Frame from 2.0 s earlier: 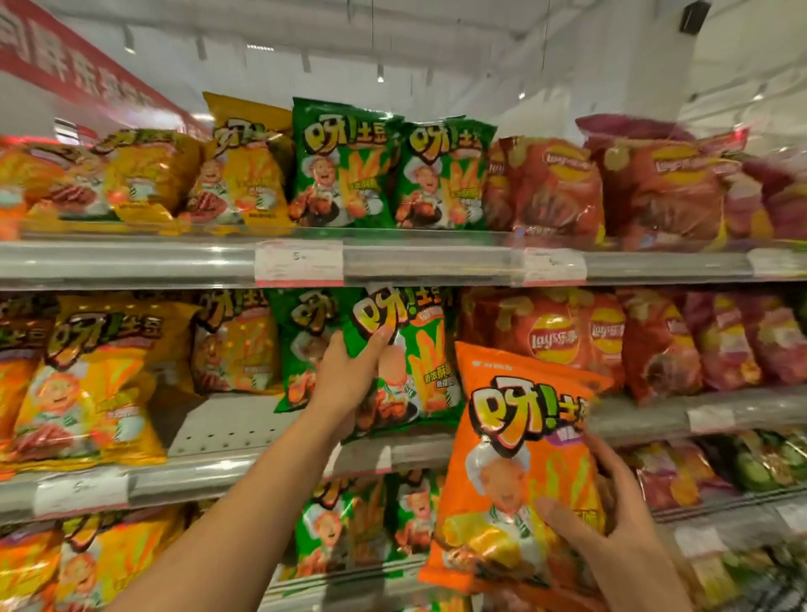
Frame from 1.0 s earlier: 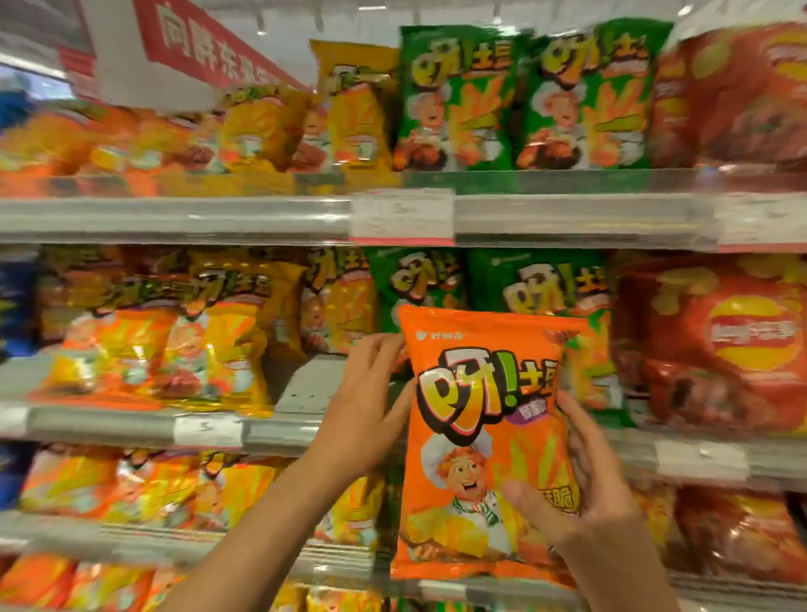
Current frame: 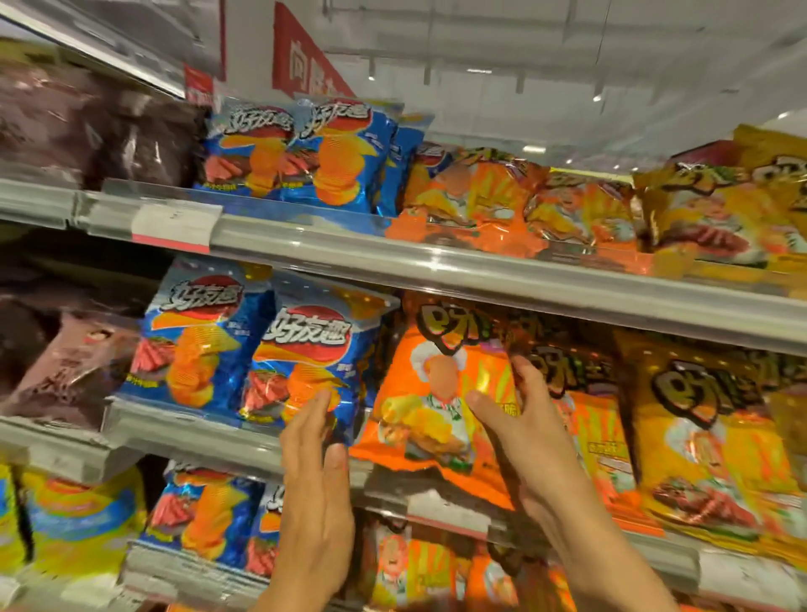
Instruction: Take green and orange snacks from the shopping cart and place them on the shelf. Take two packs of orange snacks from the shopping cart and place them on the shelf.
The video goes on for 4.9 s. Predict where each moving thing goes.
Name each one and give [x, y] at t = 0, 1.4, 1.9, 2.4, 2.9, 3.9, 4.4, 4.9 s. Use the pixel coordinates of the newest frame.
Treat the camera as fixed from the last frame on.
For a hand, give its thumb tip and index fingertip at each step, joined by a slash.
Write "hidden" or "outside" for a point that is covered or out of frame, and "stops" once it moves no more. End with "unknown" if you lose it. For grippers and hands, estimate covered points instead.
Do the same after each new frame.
left hand: [339, 445]/[337, 389] outside/[660, 542] outside outside outside outside outside outside
right hand: [466, 393]/[502, 349] outside outside unknown

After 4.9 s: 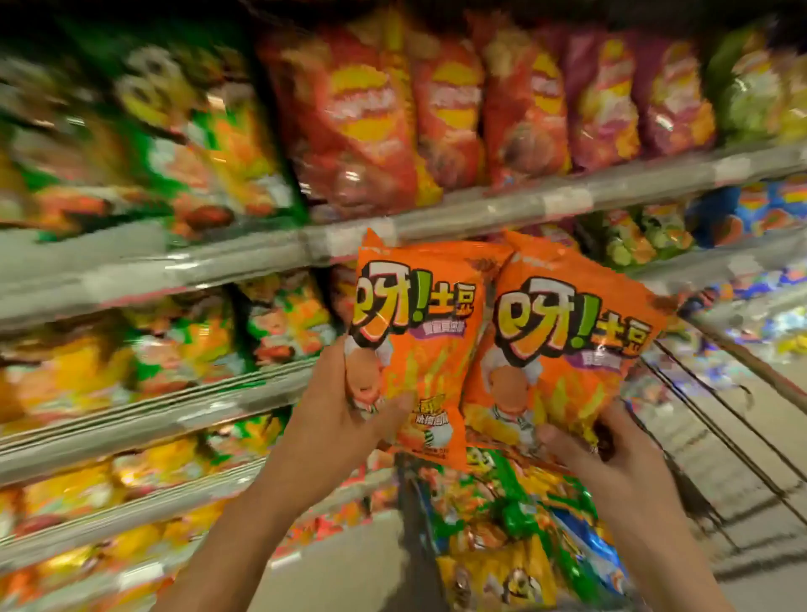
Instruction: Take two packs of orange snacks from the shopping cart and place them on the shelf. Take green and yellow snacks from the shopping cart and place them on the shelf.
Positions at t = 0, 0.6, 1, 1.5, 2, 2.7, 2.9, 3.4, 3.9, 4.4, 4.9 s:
orange potato snack bag: [414, 347] hidden hidden hidden outside hidden hidden hidden hidden hidden hidden
orange potato snack bag: [561, 353] outside hidden hidden outside outside outside outside stops

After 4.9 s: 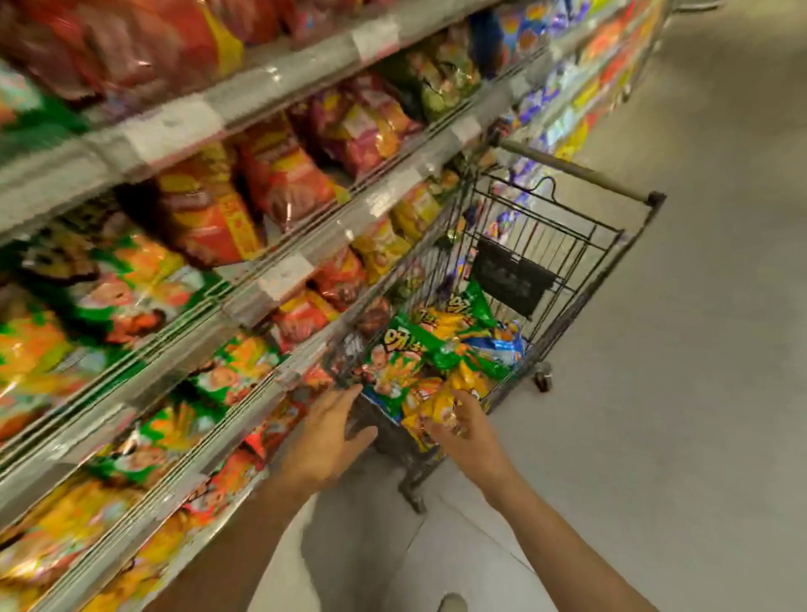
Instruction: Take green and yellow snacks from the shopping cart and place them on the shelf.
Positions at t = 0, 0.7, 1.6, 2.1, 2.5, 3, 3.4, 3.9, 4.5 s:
green potato snack bag: [397, 360] [404, 346] [401, 296] [379, 373] [289, 440] outside hidden hidden hidden
yellow potato snack bag: [444, 406] [449, 399] [449, 311] [452, 389] [401, 437] outside hidden hidden hidden
left hand: [375, 423]/[361, 382] [399, 366]/[379, 344] [410, 312]/[399, 296] [400, 376]/[381, 349] [328, 425]/[306, 395] outside unknown
right hand: [424, 421]/[441, 389] [436, 393]/[460, 406] [462, 302]/[463, 309] [461, 380]/[466, 349] [402, 429]/[430, 378] outside/[235, 472] unknown

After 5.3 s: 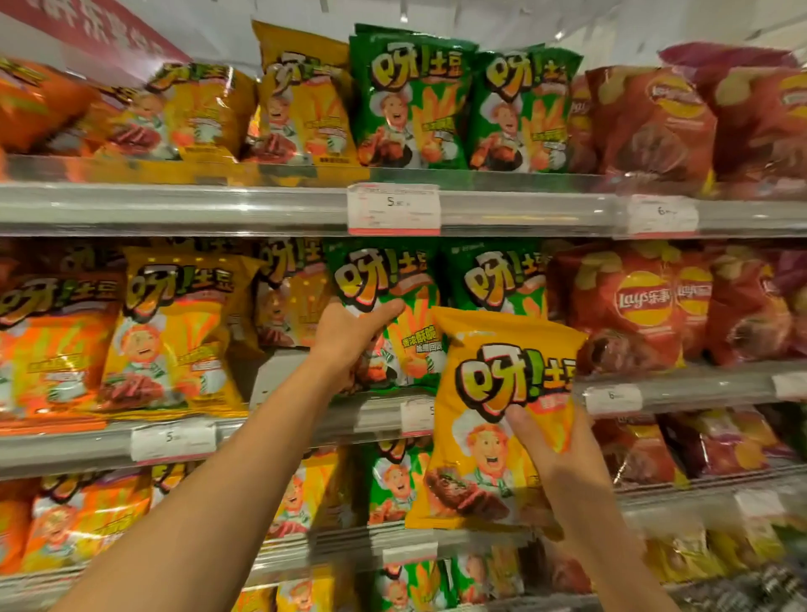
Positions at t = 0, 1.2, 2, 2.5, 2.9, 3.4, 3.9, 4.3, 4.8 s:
yellow potato snack bag: [498, 423] [262, 321] [288, 326] [279, 325] [281, 316] stops
left hand: [400, 304]/[385, 314] [187, 374]/[166, 326] [186, 355]/[178, 308] [264, 411]/[268, 342] [264, 421]/[273, 356] [268, 422]/[278, 356] [320, 358]/[316, 293] [335, 361]/[329, 301] [410, 441]/[413, 385]
right hand: [512, 413]/[531, 388] [258, 283]/[297, 294] [272, 307]/[329, 307] [255, 327]/[307, 266] [288, 328]/[321, 274] [370, 375]/[402, 331] [364, 350]/[424, 293] [376, 355]/[430, 292] [429, 423]/[477, 369]

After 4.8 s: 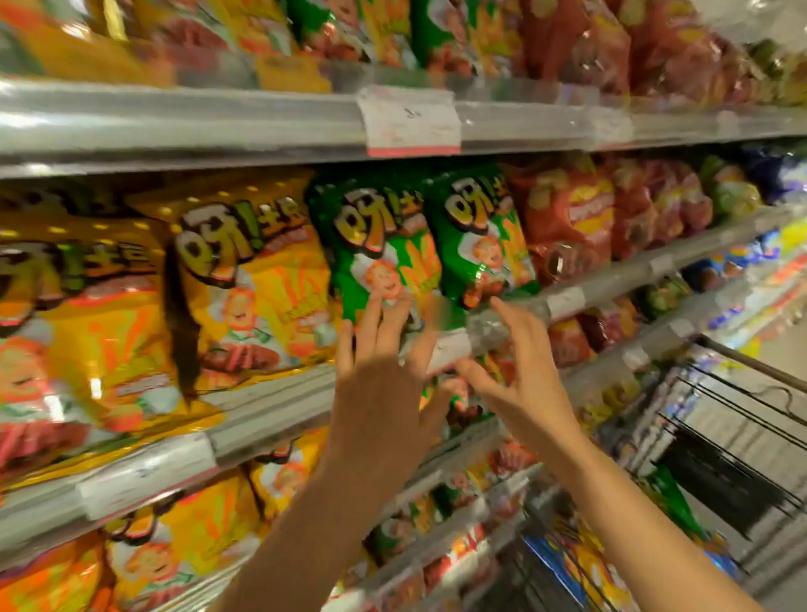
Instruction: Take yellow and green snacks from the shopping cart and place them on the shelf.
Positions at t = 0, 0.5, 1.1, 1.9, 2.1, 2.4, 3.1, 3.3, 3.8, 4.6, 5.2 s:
yellow potato snack bag: hidden [615, 500] [615, 500] [606, 514] [617, 526] [641, 531] [714, 477] [722, 508] outside outside outside
green potato snack bag: hidden [696, 555] [696, 555] [682, 556] [700, 549] [718, 529] [768, 470] [762, 483] outside outside outside
left hand: [445, 379]/[431, 323] [622, 470]/[616, 440] [621, 499]/[601, 485] [608, 517]/[585, 511] [622, 521]/[590, 512] [650, 505]/[614, 508] [700, 452]/[673, 446] [712, 495]/[656, 461] outside outside outside
right hand: [460, 355]/[488, 293] [651, 493]/[667, 477] [693, 538]/[705, 540] [670, 547]/[678, 561] [679, 549]/[696, 556] [706, 527]/[727, 524] [776, 482]/[761, 469] [774, 484]/[758, 467] outside outside outside

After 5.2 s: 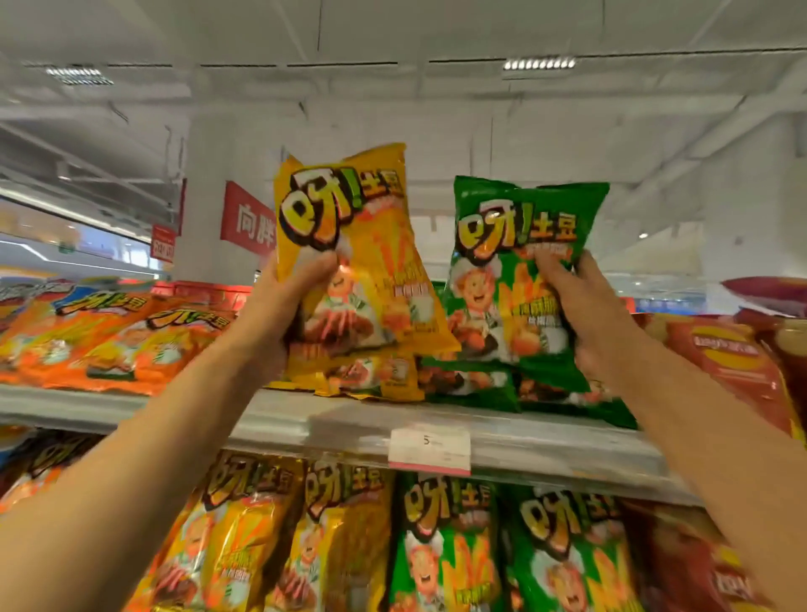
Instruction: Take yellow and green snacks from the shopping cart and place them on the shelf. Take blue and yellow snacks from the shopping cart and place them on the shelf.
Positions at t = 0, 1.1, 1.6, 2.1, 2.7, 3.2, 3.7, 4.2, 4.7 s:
yellow potato snack bag: [353, 259] [370, 351] [358, 350] [362, 355] hidden hidden hidden hidden hidden
green potato snack bag: [520, 278] [479, 358] [461, 354] [470, 358] hidden hidden hidden hidden hidden
left hand: [342, 264]/[339, 252] [365, 329]/[342, 287] [385, 369]/[383, 323] [561, 549]/[574, 502] outside outside outside unknown
right hand: [530, 254]/[535, 244] [463, 343]/[514, 303] [457, 342]/[503, 307] [568, 500]/[603, 436] unknown

